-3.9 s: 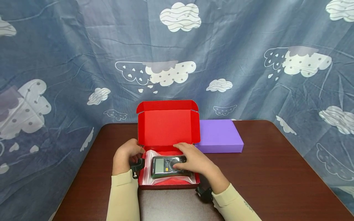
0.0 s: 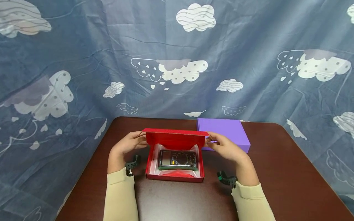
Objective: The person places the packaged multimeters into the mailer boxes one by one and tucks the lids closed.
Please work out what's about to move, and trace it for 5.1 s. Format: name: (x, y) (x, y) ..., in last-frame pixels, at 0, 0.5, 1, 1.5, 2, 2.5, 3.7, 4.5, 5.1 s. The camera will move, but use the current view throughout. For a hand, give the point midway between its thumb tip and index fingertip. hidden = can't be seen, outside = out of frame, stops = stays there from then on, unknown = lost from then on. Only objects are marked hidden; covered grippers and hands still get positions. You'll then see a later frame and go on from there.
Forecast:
red mailer box: (175, 150) (176, 151) (173, 149) (174, 146) (174, 146) (173, 145) stops
right hand: (212, 141) (207, 144) (205, 139) (206, 135) (207, 138) (204, 138) (203, 136) (201, 139) (202, 144)

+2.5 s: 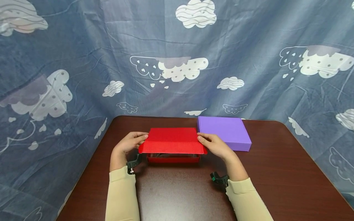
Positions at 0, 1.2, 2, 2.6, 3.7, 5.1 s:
left hand: (153, 136) (157, 134) (157, 139) (158, 142) (155, 150) (157, 153)
right hand: (205, 137) (203, 135) (202, 138) (202, 143) (204, 147) (204, 156)

